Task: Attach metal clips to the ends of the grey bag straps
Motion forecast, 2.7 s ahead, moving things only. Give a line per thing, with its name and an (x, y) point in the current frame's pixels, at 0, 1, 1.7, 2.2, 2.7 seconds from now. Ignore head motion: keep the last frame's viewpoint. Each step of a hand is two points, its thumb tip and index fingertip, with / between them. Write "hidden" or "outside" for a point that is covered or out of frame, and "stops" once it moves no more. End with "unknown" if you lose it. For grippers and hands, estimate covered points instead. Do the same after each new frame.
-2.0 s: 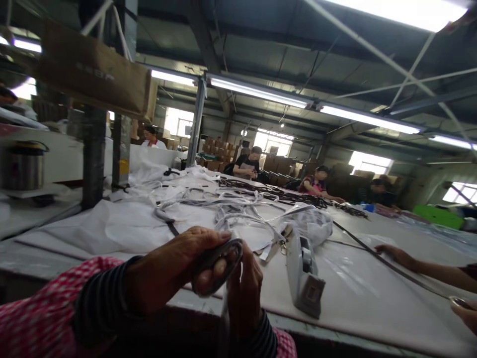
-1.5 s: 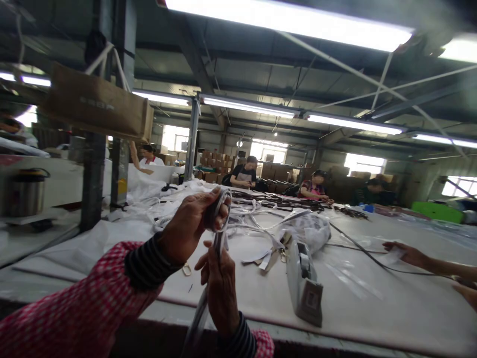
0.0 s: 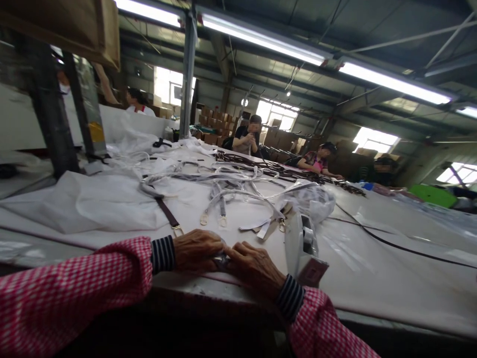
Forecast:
coiled grey bag strap: (221, 261) (213, 243) (212, 246) (214, 249) (218, 243)
left hand: (219, 265)/(220, 259) (206, 265)/(221, 247) (201, 261)/(209, 253) (203, 255)/(207, 254) (218, 257)/(222, 247)
right hand: (227, 266)/(222, 252) (214, 254)/(213, 248) (218, 257)/(220, 247) (228, 258)/(221, 247) (224, 254)/(220, 252)

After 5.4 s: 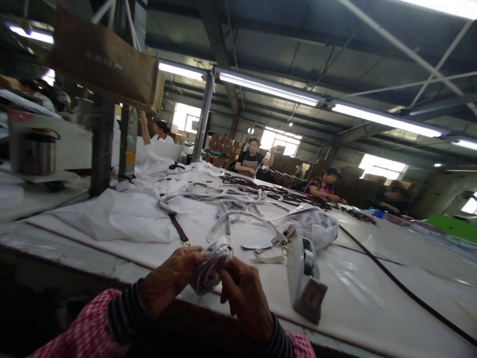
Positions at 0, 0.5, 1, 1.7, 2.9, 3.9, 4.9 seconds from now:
coiled grey bag strap: (211, 266) (212, 266) (212, 265) (210, 270) (220, 266) (226, 264) (227, 261)
right hand: (220, 268)/(216, 276) (213, 276)/(213, 278) (215, 262)/(220, 270) (219, 274)/(220, 292) (243, 281)/(243, 259) (235, 274)/(232, 279) (230, 271)/(231, 277)

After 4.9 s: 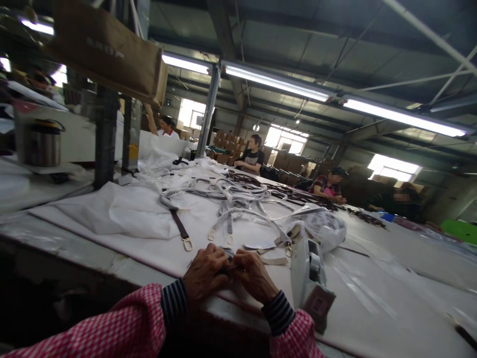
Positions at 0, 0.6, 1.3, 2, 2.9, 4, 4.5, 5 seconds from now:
coiled grey bag strap: (227, 262) (225, 256) (229, 259) (227, 265) (230, 264) (226, 260) (224, 251) (238, 269)
piece of clear tape: hidden hidden hidden hidden hidden (323, 280) (325, 307) hidden
left hand: (229, 279)/(228, 276) (232, 277)/(226, 277) (231, 280)/(225, 279) (220, 280)/(230, 276) (228, 284)/(227, 276) (228, 269)/(226, 267) (228, 256)/(223, 258) (241, 269)/(233, 279)
right hand: (230, 273)/(231, 279) (232, 271)/(226, 275) (234, 281)/(224, 274) (232, 276)/(235, 286) (231, 279)/(231, 281) (327, 279)/(330, 293) (325, 306)/(328, 327) (275, 306)/(274, 331)

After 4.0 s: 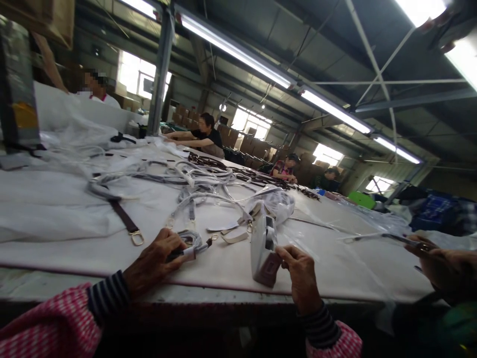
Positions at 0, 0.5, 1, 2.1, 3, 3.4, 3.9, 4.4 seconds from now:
coiled grey bag strap: (186, 247) (183, 239) (198, 255) (194, 254) (183, 248) (187, 255) stops
piece of clear tape: (275, 248) (275, 268) hidden (200, 269) (195, 267) (193, 266) (194, 256) (194, 255)
left hand: (189, 255)/(186, 254) (187, 243)/(182, 245) (200, 254)/(193, 265) (196, 257)/(192, 264) (186, 250)/(179, 259) (188, 258)/(185, 263) (191, 257)/(185, 263) (189, 257)/(180, 270)
right hand: (278, 247)/(279, 257) (275, 268)/(276, 282) (232, 282)/(232, 301) (202, 267)/(204, 284) (202, 284)/(206, 301) (195, 266)/(198, 282) (196, 255)/(200, 277) (194, 254)/(189, 267)

